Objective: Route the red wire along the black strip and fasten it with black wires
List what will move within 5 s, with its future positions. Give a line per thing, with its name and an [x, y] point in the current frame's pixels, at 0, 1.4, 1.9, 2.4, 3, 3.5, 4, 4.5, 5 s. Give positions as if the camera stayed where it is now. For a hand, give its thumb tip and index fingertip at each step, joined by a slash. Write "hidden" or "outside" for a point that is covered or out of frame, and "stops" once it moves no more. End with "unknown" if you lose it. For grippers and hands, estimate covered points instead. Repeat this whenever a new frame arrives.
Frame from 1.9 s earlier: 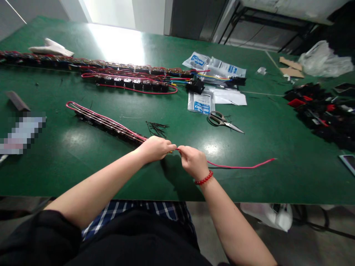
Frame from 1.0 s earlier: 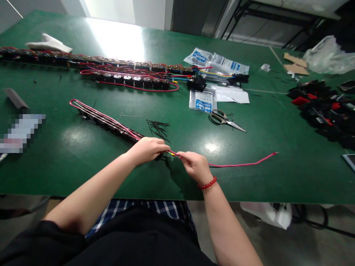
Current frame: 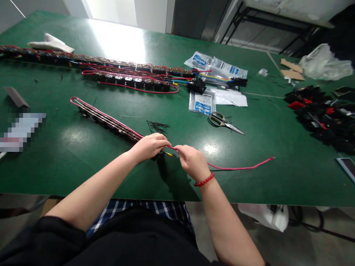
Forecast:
black strip with copper rails: [118, 129] [121, 136] [128, 145] [130, 145] [141, 144] [140, 144] [141, 143] [146, 147] [148, 157]
long red wire: [173, 148] [176, 146] [175, 145] [171, 143] [182, 141] [178, 140] [180, 140] [183, 142] [183, 145]
left hand: [165, 146]/[172, 146] [155, 149]/[156, 141] [161, 152]/[161, 143] [109, 146]/[108, 134] [113, 144]/[115, 134] [109, 143]/[111, 135] [102, 141]/[98, 134] [112, 150]/[106, 140] [118, 157]/[113, 146]
right hand: [179, 152]/[175, 150] [188, 150]/[181, 148] [173, 155]/[175, 146] [173, 148]/[171, 142] [131, 157]/[129, 154] [132, 154]/[131, 155] [129, 155]/[126, 155] [130, 156]/[127, 156] [133, 155]/[132, 154]

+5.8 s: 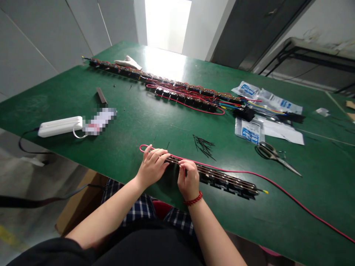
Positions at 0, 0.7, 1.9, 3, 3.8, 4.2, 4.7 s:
long red wire: [239, 172] [241, 173] [242, 171] [239, 170] [241, 170] [244, 172] [246, 173]
short black wire tie: [180, 163] [180, 167] [182, 173] [175, 167] hidden hidden hidden
left hand: [168, 164]/[171, 156] [175, 168]/[176, 168] [168, 159]/[171, 157] [172, 161]/[176, 155] [172, 160]/[176, 156] [172, 159]/[177, 158] [175, 156]/[182, 151]
right hand: [182, 167]/[180, 165] [183, 167]/[183, 166] [186, 175]/[186, 173] [178, 172]/[174, 170] [177, 165]/[174, 166] stops

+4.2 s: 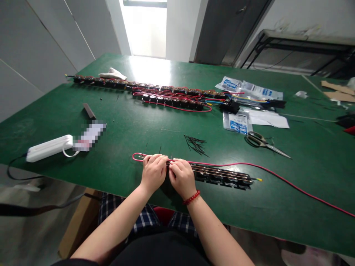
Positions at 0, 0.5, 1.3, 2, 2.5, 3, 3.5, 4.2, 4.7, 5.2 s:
left hand: [165, 163]/[169, 160] [168, 159]/[174, 153] [171, 156]/[174, 154] [168, 161]/[174, 160] stops

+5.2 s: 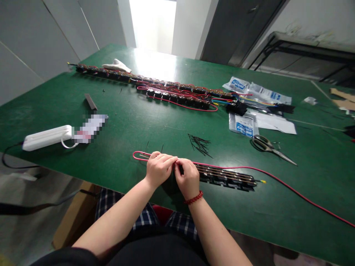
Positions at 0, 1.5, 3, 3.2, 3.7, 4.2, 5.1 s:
right hand: [177, 164]/[175, 163] [177, 165]/[172, 161] [178, 165]/[174, 163] [177, 164]/[174, 162] [178, 161]/[174, 161] [176, 156]/[174, 157] [176, 153]/[174, 155]

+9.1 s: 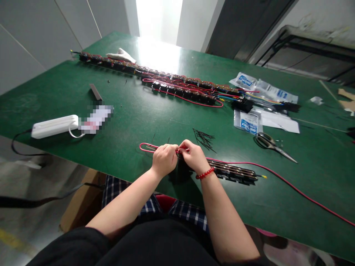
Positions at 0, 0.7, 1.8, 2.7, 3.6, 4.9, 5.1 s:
left hand: [174, 152]/[178, 149] [174, 152]/[178, 149] [176, 153]/[181, 151] [170, 159]/[172, 151] [163, 156]/[162, 145] [164, 156]/[167, 151] [164, 151]/[166, 148]
right hand: [181, 149]/[179, 150] [181, 148]/[179, 149] [179, 185]/[178, 176] [182, 185]/[184, 191] stops

